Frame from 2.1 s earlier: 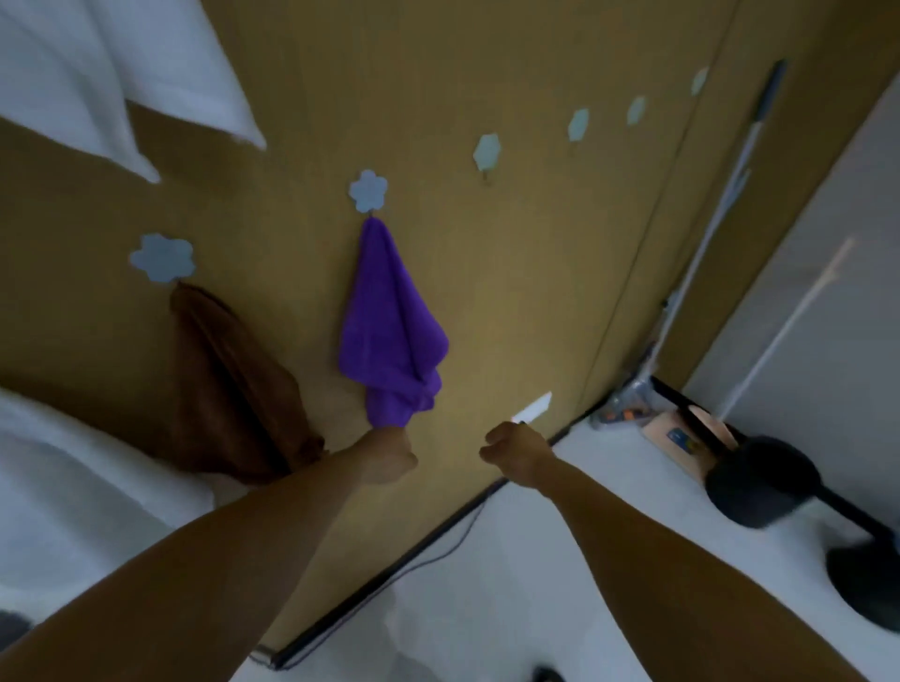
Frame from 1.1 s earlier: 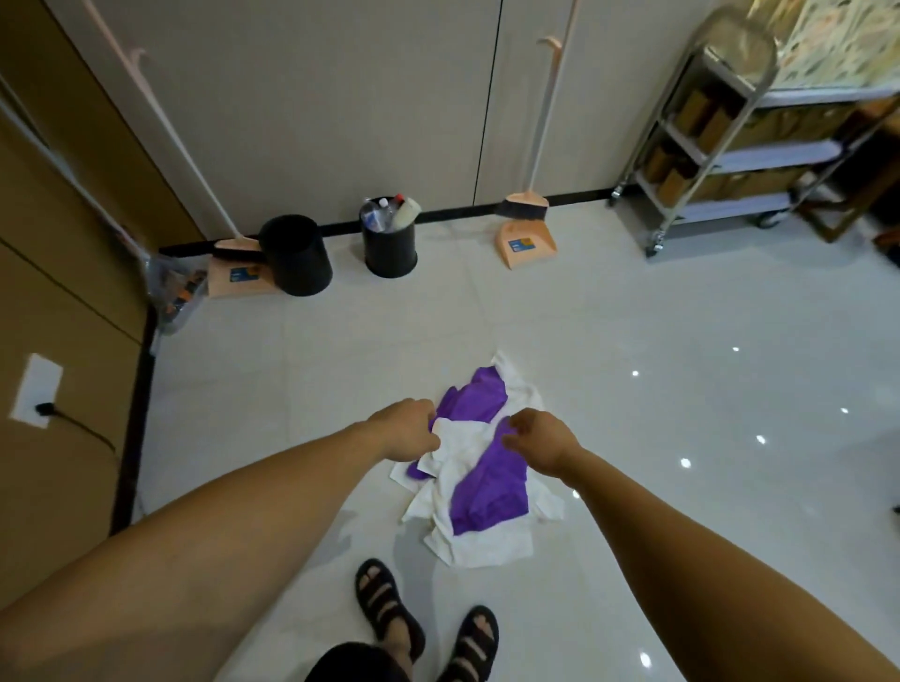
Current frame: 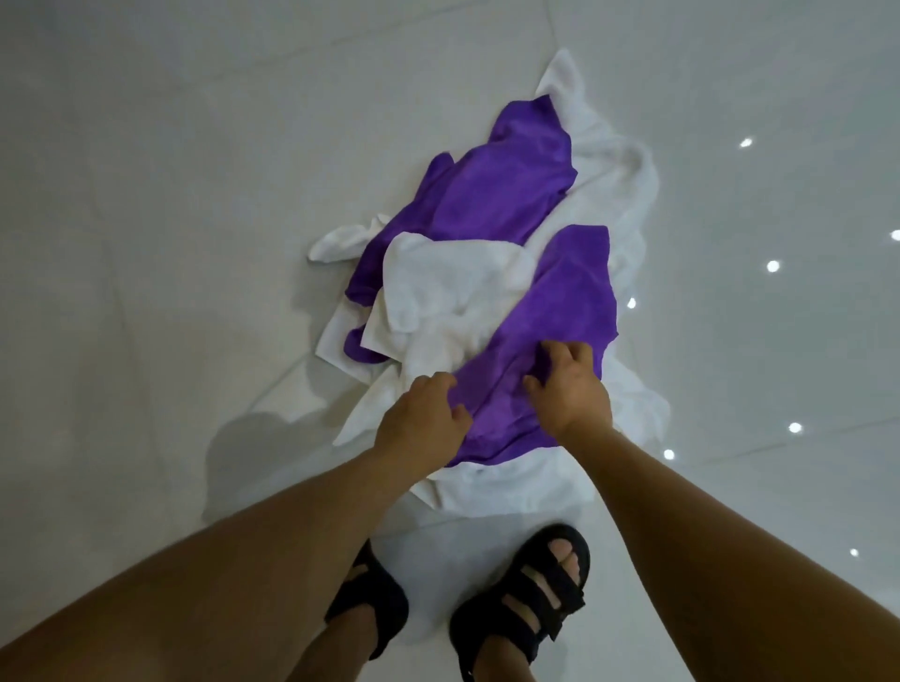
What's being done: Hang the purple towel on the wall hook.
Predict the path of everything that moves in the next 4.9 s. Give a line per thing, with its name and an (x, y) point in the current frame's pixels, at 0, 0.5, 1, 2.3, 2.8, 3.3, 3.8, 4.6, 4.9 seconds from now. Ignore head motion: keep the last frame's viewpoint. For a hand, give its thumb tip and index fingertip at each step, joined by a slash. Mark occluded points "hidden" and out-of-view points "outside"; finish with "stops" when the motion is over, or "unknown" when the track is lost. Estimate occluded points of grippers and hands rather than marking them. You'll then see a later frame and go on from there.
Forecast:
left hand: (461, 403)/(450, 379) (508, 431)/(492, 341) unknown
right hand: (531, 374)/(544, 346) (518, 347)/(493, 348) unknown

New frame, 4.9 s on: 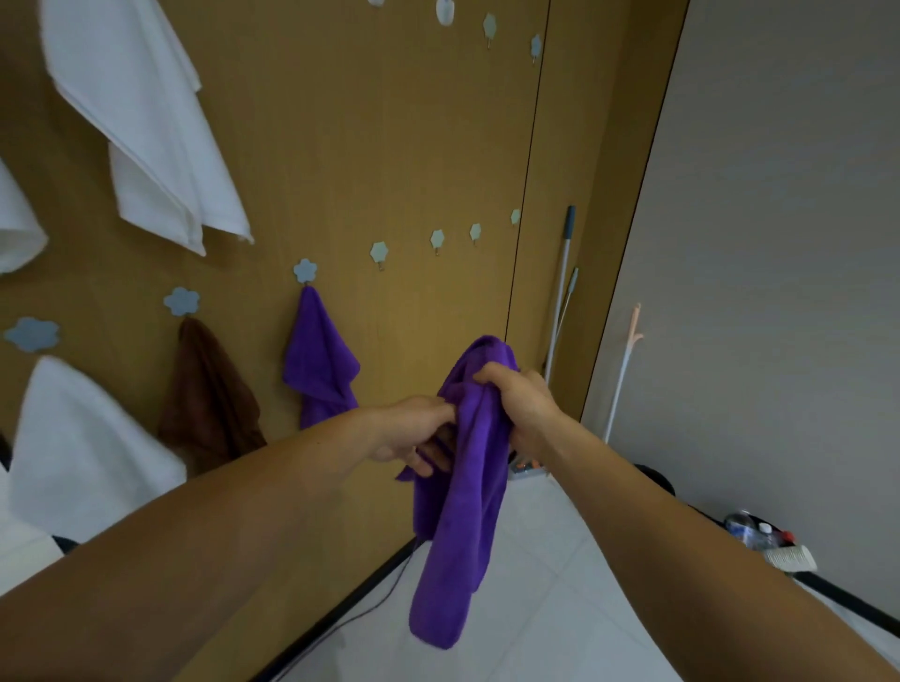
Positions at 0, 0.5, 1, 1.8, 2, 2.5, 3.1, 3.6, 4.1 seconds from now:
purple towel: (461, 485) (462, 421) (450, 487) (485, 491) (490, 472) (492, 455) (433, 401) (431, 348) (426, 311)
left hand: (461, 420)/(467, 436) (439, 391)/(455, 363) (448, 414)/(463, 389) (378, 387)/(375, 383) (380, 388)/(385, 380) (405, 422)/(402, 409) (374, 369)/(372, 367) (368, 302)/(362, 310) (362, 288)/(370, 286)
right hand: (473, 379)/(474, 382) (494, 368)/(500, 370) (481, 385)/(481, 389) (588, 388)/(591, 393) (588, 384)/(587, 376) (569, 381)/(566, 356) (498, 356)/(510, 344) (484, 304)/(485, 295) (433, 279)/(440, 282)

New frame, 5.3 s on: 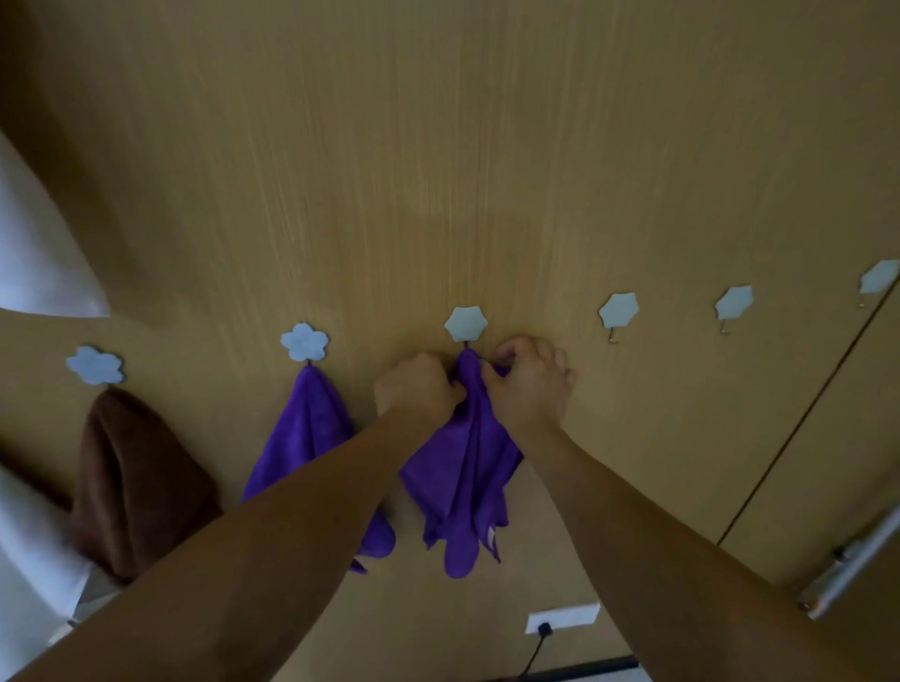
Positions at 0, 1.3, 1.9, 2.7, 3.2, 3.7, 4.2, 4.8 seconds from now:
left hand: (458, 378)/(445, 383) (424, 502)/(428, 491) outside unknown
right hand: (484, 360)/(496, 355) (516, 502)/(517, 494) outside unknown

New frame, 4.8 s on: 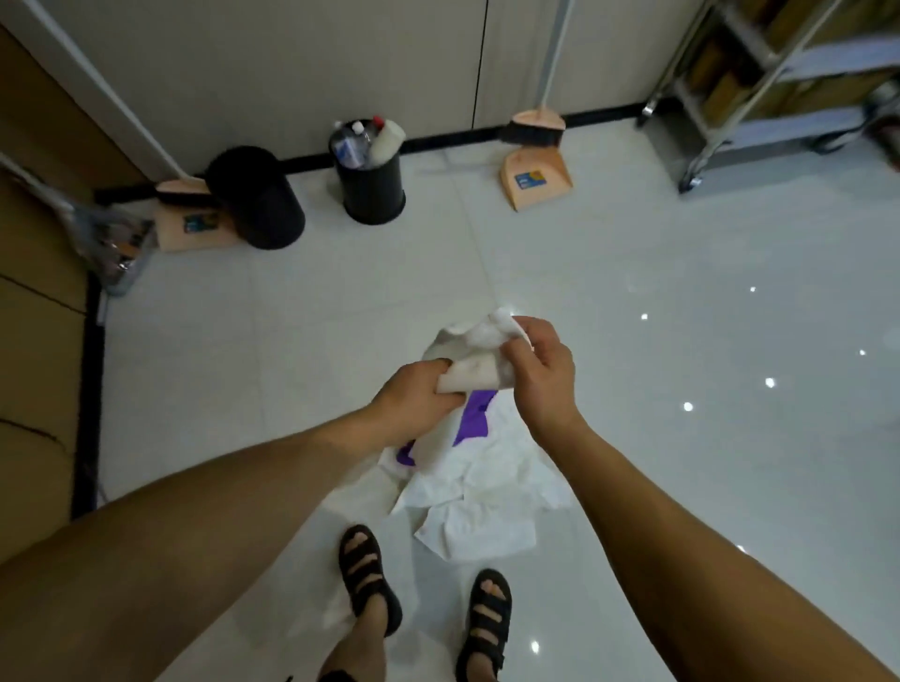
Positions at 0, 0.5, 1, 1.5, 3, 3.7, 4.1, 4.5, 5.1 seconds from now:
white towel: (464, 373) (394, 347) (342, 399) outside outside outside outside outside hidden
left hand: (461, 391)/(462, 390) outside unknown
right hand: (509, 341)/(491, 333) (393, 392)/(409, 177) unknown

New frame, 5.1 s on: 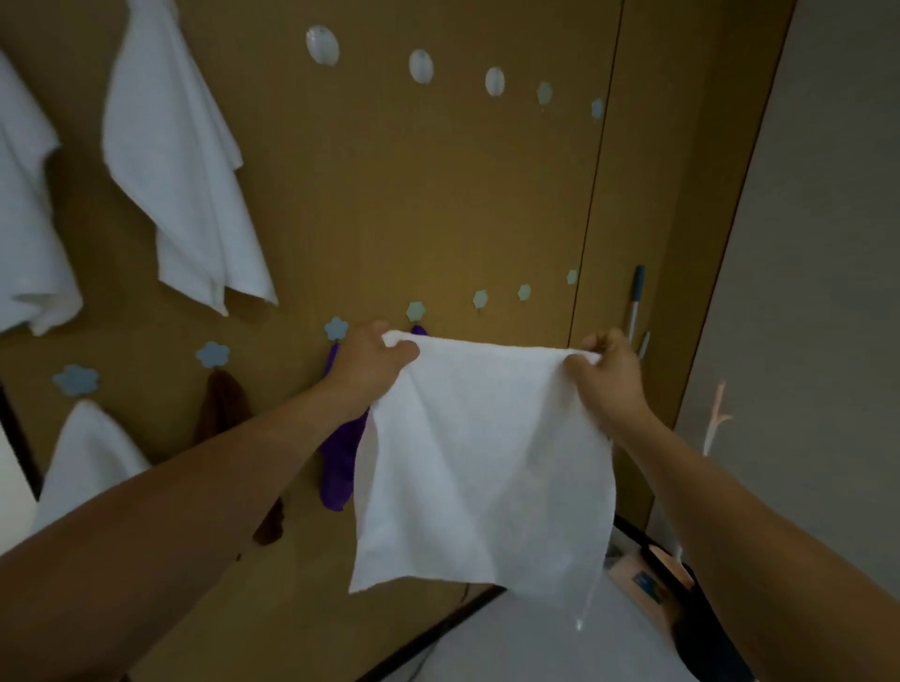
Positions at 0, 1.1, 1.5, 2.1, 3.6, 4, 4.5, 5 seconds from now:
white towel: (485, 464) (358, 246) (332, 189) (331, 185) (333, 181) (322, 185) hidden hidden
left hand: (411, 341)/(402, 337) (331, 109)/(324, 116) (299, 6)/(285, 10) (312, 57)/(296, 33) (331, 260)/(328, 269) (418, 382)/(410, 386) outside/(690, 681) outside
right hand: (570, 356)/(577, 350) (374, 129)/(383, 141) (348, 20)/(354, 24) (345, 54)/(358, 42) (358, 258)/(378, 246) (435, 394)/(460, 381) outside outside

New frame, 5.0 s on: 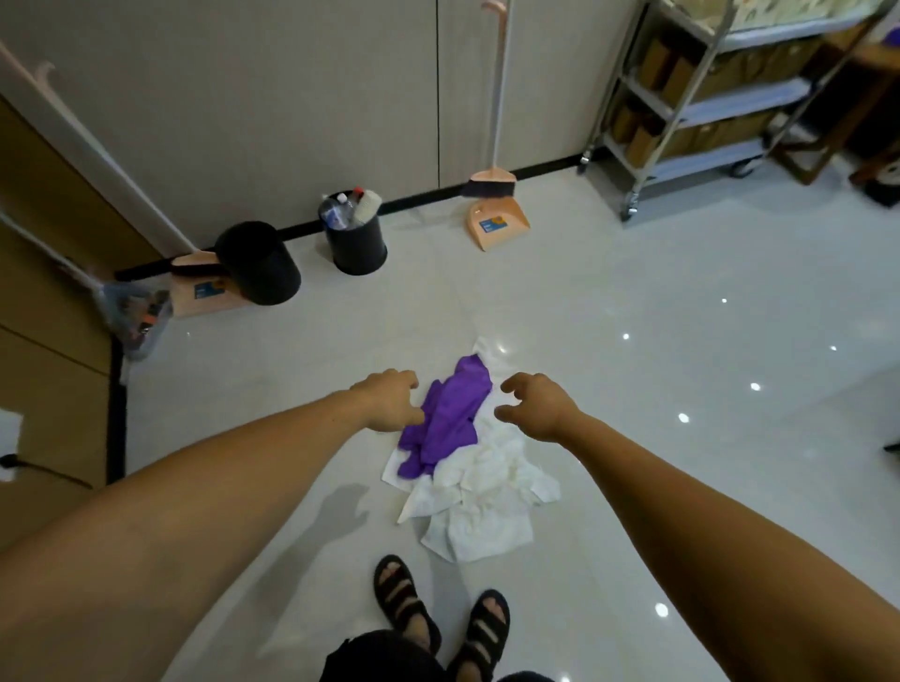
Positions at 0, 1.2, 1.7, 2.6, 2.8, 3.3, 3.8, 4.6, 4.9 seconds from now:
white towel: (485, 518) (494, 516) (493, 453) (406, 295) (337, 276) (225, 295) (158, 249) (172, 321) (125, 340)
left hand: (422, 416)/(412, 381) (480, 503)/(475, 490) (488, 459)/(493, 426) (381, 261)/(373, 256) (359, 239)/(368, 246) (168, 75)/(236, 114) outside outside outside
right hand: (497, 414)/(504, 391) (509, 494)/(514, 499) (497, 430)/(495, 432) (424, 267)/(440, 255) (388, 148)/(402, 139) (348, 225)/(353, 283) (196, 165)/(176, 176) (146, 79)/(169, 107) (185, 120)/(203, 141)

